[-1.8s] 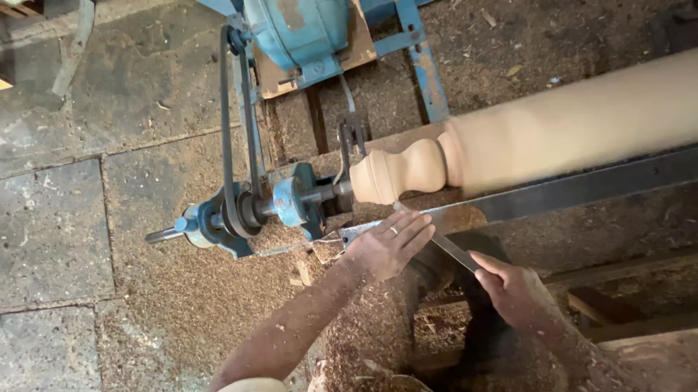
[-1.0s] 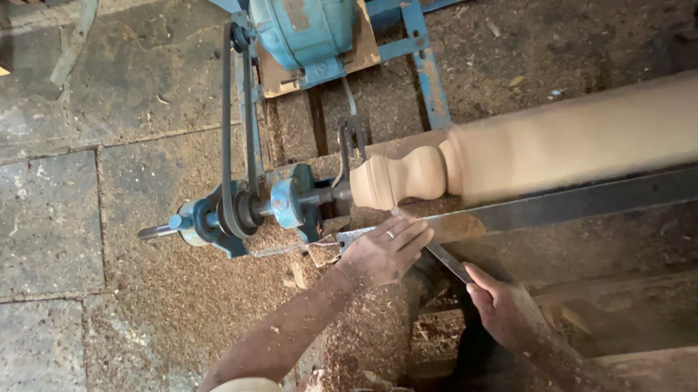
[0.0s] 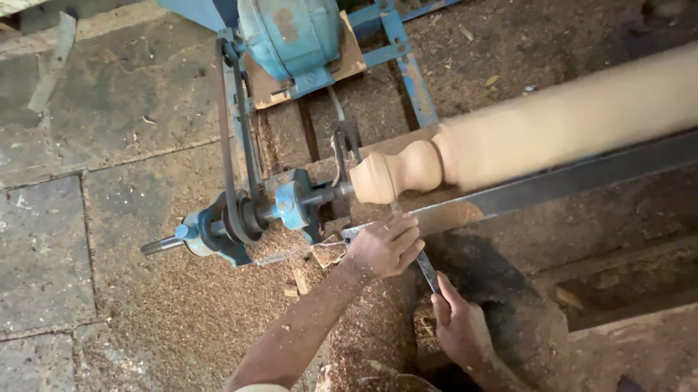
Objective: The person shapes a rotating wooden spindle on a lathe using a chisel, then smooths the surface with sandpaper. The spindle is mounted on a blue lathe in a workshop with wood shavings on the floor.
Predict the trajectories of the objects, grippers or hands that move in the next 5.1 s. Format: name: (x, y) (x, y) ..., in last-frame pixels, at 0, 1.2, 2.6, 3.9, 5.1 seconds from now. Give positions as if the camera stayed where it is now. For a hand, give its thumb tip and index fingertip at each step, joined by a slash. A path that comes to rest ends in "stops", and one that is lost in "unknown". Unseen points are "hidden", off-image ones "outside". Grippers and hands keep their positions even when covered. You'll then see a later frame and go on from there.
narrow metal chisel: (426, 268) (383, 286) (387, 284) (429, 262) (441, 253)
left hand: (421, 245)/(414, 233) (390, 253)/(397, 241) (396, 255)/(394, 238) (393, 250)/(410, 226) (396, 251)/(417, 223)
right hand: (436, 297)/(441, 274) (376, 306)/(395, 281) (379, 299)/(393, 277) (439, 289)/(437, 263) (458, 275)/(448, 250)

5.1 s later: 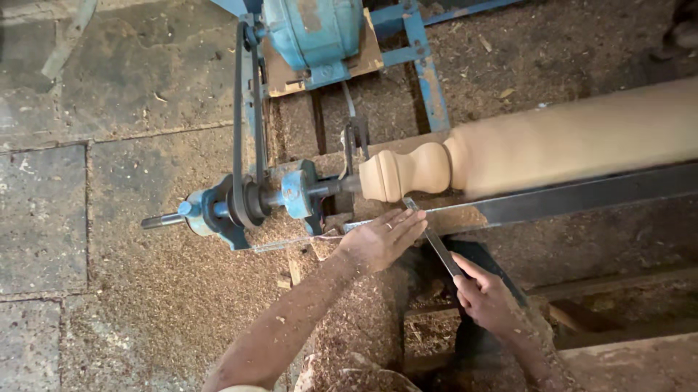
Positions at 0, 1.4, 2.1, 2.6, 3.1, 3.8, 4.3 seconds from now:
narrow metal chisel: (442, 253) (441, 249) (442, 249) (444, 248) (446, 239) (445, 240) (434, 247)
left hand: (398, 246)/(421, 220) (402, 245)/(423, 218) (402, 240)/(423, 216) (397, 252)/(431, 227) (413, 239)/(433, 216) (412, 242)/(429, 215) (419, 244)/(423, 218)
right hand: (456, 277)/(448, 252) (456, 277)/(452, 254) (456, 276)/(450, 253) (456, 274)/(448, 267) (460, 257)/(456, 237) (461, 260)/(453, 236) (445, 270)/(443, 246)

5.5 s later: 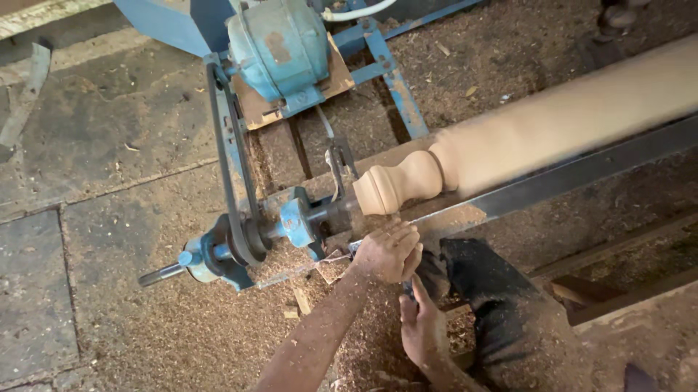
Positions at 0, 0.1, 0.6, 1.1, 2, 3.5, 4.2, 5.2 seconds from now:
narrow metal chisel: (408, 283) (406, 286) (388, 289) (384, 281) (381, 285) (386, 295) (574, 375) (574, 375)
wide flat-bladed chisel: hidden hidden hidden hidden hidden outside (691, 382) (447, 227)
left hand: (417, 246)/(414, 234) (416, 246)/(414, 236) (378, 269)/(394, 248) (377, 265)/(391, 243) (387, 257)/(389, 241) (371, 242)/(378, 244) (503, 345)/(503, 343) (383, 259)/(407, 235)
right hand: (405, 298)/(415, 276) (399, 296)/(410, 271) (388, 305)/(394, 285) (387, 302)/(396, 278) (383, 302)/(396, 281) (389, 340)/(385, 344) (575, 365)/(577, 360) (470, 281)/(471, 249)

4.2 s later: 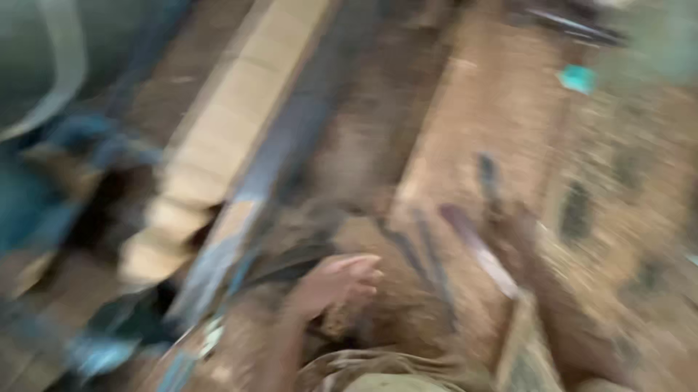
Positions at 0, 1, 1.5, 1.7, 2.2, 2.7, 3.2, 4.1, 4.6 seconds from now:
wide flat-bladed chisel: (491, 194) (263, 201) (253, 188) (252, 187) (250, 188) (254, 195) (239, 212) (224, 257) (245, 234)
left hand: (368, 261)/(386, 258) (261, 258)/(266, 225) (264, 249)/(263, 224) (265, 251)/(263, 225) (262, 249)/(261, 224) (260, 249)/(256, 221) (256, 240)/(247, 226) (244, 241)/(233, 236) (269, 253)/(257, 225)
right hand: (454, 235)/(459, 230) (348, 226)/(342, 200) (333, 214)/(325, 195) (335, 208)/(325, 192) (339, 202)/(325, 190) (346, 213)/(333, 200) (335, 240)/(326, 217) (304, 291)/(313, 255) (322, 247)/(321, 242)

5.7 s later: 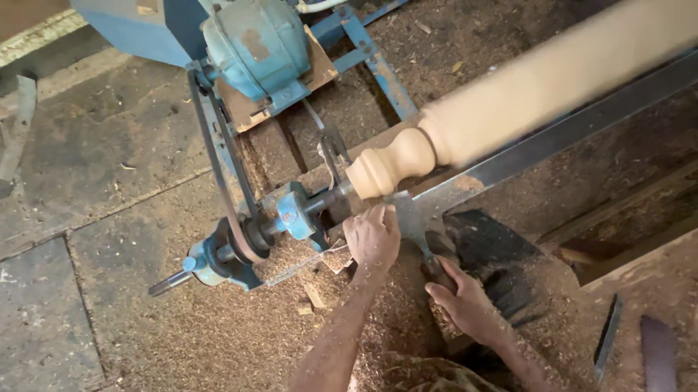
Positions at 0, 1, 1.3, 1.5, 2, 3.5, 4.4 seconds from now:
wide flat-bladed chisel: (422, 244) (409, 253) (405, 254) (404, 258) (395, 259) (389, 251) (389, 252)
right hand: (427, 288)/(434, 259) (396, 296)/(416, 269) (389, 300)/(408, 271) (386, 302)/(410, 275) (368, 300)/(385, 287) (354, 287)/(367, 280) (363, 293)/(375, 278)

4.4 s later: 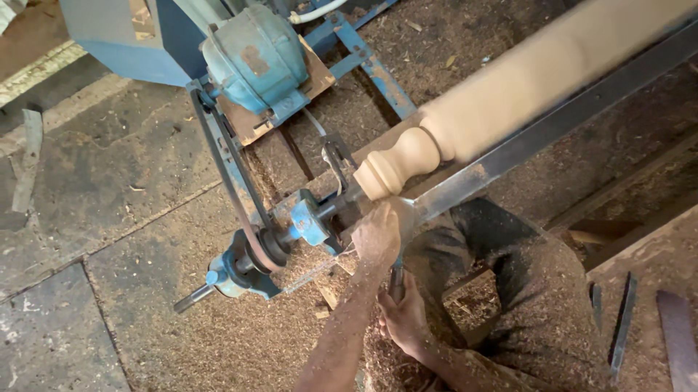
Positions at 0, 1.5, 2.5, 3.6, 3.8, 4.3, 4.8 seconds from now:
narrow metal chisel: (623, 323) (623, 323) (623, 323) (623, 323) (623, 323) (468, 245) (448, 249)
wide flat-bladed chisel: (400, 250) (431, 239) (471, 224) hidden hidden hidden hidden
left hand: (390, 213)/(388, 210) (408, 219)/(396, 212) (414, 214)/(387, 200) (546, 289)/(541, 280) (617, 362)/(633, 315) (485, 252)/(487, 251) (420, 235)/(431, 211)
right hand: (378, 293)/(388, 277) (442, 287)/(440, 258) (493, 253)/(494, 226) (607, 323)/(620, 304) (579, 305)/(590, 282) (498, 289)/(494, 284) (468, 291)/(469, 275)

